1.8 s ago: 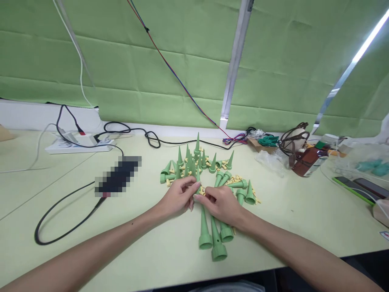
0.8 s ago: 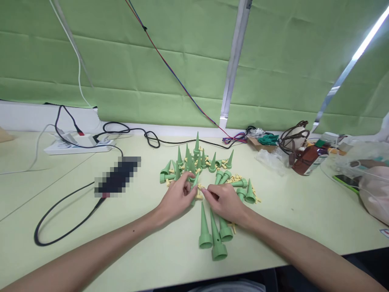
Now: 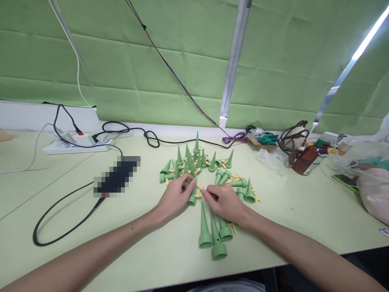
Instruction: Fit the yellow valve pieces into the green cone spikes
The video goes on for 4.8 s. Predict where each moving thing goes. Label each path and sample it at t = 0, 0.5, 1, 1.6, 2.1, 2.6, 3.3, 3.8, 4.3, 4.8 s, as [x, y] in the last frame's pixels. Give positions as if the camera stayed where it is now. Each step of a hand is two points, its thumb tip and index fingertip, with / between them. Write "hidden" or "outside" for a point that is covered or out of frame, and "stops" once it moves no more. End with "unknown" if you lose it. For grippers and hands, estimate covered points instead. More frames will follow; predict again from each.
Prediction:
left hand: [197, 181]/[194, 187] [195, 179]/[190, 192] [196, 182]/[191, 194] [196, 182]/[188, 196] [196, 183]/[188, 196] [196, 183]/[189, 196] [198, 185]/[197, 191] [198, 186]/[199, 190] [198, 186]/[198, 193] [198, 187]/[198, 194]
right hand: [203, 191]/[216, 202] [206, 185]/[209, 195] [206, 190]/[197, 189] [206, 192]/[200, 195] [206, 191]/[203, 197] [205, 190]/[203, 196] [205, 190]/[202, 194] [204, 190]/[201, 195] [203, 192]/[199, 191] [202, 191]/[200, 191]

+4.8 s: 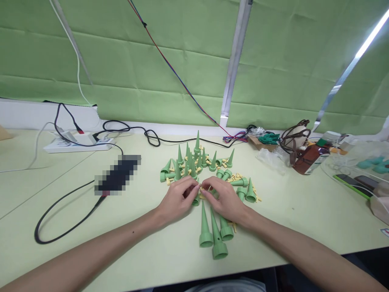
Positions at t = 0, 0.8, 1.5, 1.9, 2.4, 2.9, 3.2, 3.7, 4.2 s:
left hand: [198, 186]/[199, 193] [199, 186]/[198, 193] [198, 185]/[198, 192] [199, 186]/[198, 193] [199, 187]/[194, 199] [201, 190]/[198, 201] [202, 190]/[199, 200] [204, 196]/[205, 193] [203, 194]/[206, 187]

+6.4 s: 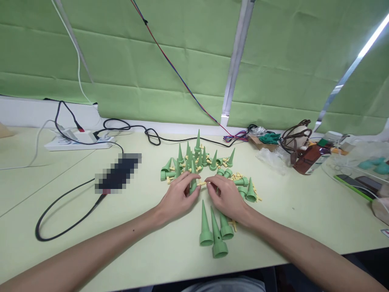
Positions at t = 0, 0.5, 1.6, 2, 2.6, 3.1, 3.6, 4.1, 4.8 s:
right hand: [209, 184]/[203, 185] [208, 184]/[203, 187] stops

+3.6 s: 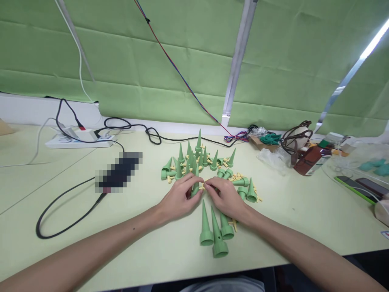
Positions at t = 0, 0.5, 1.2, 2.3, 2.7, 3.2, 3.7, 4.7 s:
right hand: [207, 185]/[204, 192] [206, 184]/[206, 192] [206, 186]/[205, 189] [204, 185]/[206, 194] [204, 185]/[215, 199] [204, 186]/[205, 187] [205, 183]/[212, 195] [204, 184]/[208, 194]

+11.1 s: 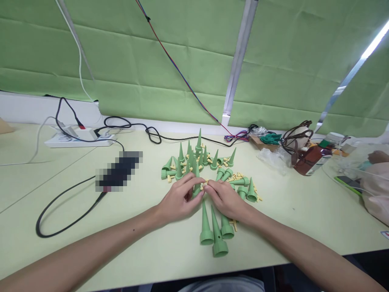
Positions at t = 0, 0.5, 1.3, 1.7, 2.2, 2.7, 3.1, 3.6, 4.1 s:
green cone spike: [196, 186] [197, 186] [197, 186] [200, 186] [204, 190] [206, 189] [208, 190] [209, 189] [207, 187]
yellow valve piece: [205, 184] [205, 185] [205, 187] [208, 192] [210, 201] [209, 203] [206, 203] [207, 202] [209, 201]
left hand: [202, 192]/[207, 184] [202, 193]/[207, 184] [202, 193]/[207, 184] [204, 196]/[209, 188] [201, 200]/[212, 196] [200, 199]/[211, 200] [201, 198]/[215, 194] [201, 198]/[213, 192] [201, 199]/[212, 196]
right hand: [204, 185]/[210, 197] [205, 184]/[214, 198] [206, 181]/[216, 196] [211, 177]/[209, 185] [209, 184]/[202, 183] [209, 185]/[204, 188] [212, 180]/[210, 185] [212, 177]/[211, 184] [210, 180]/[211, 184]

